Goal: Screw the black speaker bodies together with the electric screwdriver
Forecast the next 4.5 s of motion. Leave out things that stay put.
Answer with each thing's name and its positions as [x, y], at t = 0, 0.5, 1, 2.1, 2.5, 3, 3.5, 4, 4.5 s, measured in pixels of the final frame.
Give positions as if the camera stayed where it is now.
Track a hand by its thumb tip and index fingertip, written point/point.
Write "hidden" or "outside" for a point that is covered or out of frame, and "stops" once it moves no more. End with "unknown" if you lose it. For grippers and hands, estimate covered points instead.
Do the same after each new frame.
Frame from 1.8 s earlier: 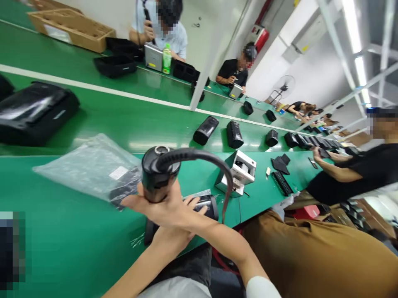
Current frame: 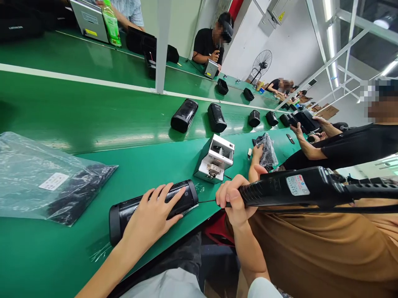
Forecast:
black electric screwdriver: [286, 189] [271, 186] [260, 184] hidden hidden hidden [253, 199] [251, 145] [274, 275]
left hand: [175, 209]/[182, 189] [175, 215]/[184, 192] [173, 210]/[181, 190] [178, 209]/[184, 188] [180, 210]/[185, 188] [179, 215]/[186, 192] [165, 209]/[181, 189] [156, 218]/[158, 191] [139, 229]/[125, 206]

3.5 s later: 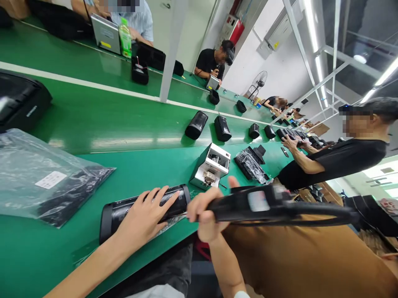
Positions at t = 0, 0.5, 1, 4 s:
black electric screwdriver: [246, 204] [246, 154] [258, 260] hidden
black speaker body: [146, 214] [147, 216] [132, 221] [122, 229]
left hand: [159, 215]/[177, 194] [150, 222]/[155, 195] [131, 234]/[121, 208] [136, 237]/[125, 211]
right hand: [206, 212]/[198, 205] [225, 152]/[238, 146] [176, 259]/[215, 212] unknown

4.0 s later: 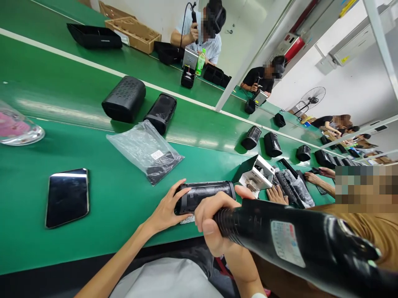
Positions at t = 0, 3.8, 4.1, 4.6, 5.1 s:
black electric screwdriver: hidden [295, 171] [337, 176] [301, 165] [269, 181]
black speaker body: [204, 198] [244, 133] stops
black speaker body: [124, 99] [211, 198] [206, 201] stops
left hand: [190, 211]/[190, 188] [218, 209]/[234, 199] [213, 210]/[229, 203] [214, 209]/[227, 202] [216, 212]/[225, 206]

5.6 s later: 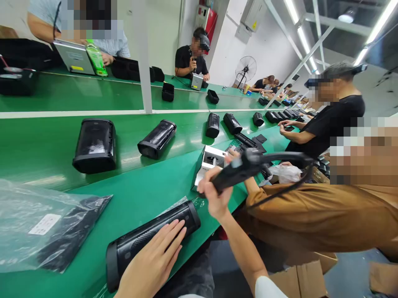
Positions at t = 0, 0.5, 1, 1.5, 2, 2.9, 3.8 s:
black electric screwdriver: [233, 172] [237, 161] [240, 151] [262, 155] [214, 158] [204, 192] [238, 164]

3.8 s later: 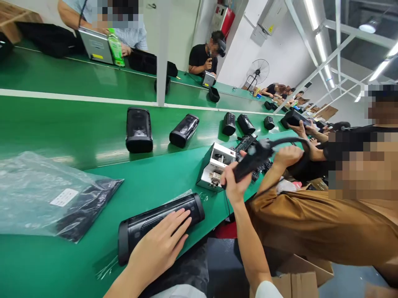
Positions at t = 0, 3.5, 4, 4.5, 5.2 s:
black electric screwdriver: [249, 162] [153, 161] [173, 163] [189, 165] [249, 162]
black speaker body: [162, 228] [171, 221] [168, 230] [160, 223] [158, 221]
left hand: [185, 231]/[193, 217] [192, 234]/[197, 217] [190, 235]/[196, 214] [176, 220]/[186, 202] [180, 216]/[186, 197]
right hand: [229, 163]/[238, 165] [76, 202]/[109, 156] unknown

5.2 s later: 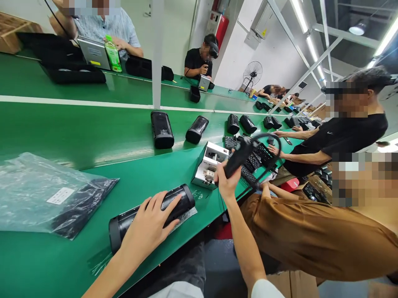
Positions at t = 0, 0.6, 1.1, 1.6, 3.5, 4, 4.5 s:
black electric screwdriver: [238, 158] [269, 188] [246, 190] [231, 190] hidden hidden hidden
left hand: [174, 213]/[181, 195] [176, 214]/[181, 196] [175, 218]/[183, 198] [175, 216]/[181, 197] [177, 215]/[184, 196] [175, 217]/[185, 198] [138, 231]/[137, 206]
right hand: [222, 165]/[231, 163] [222, 186]/[231, 177] unknown

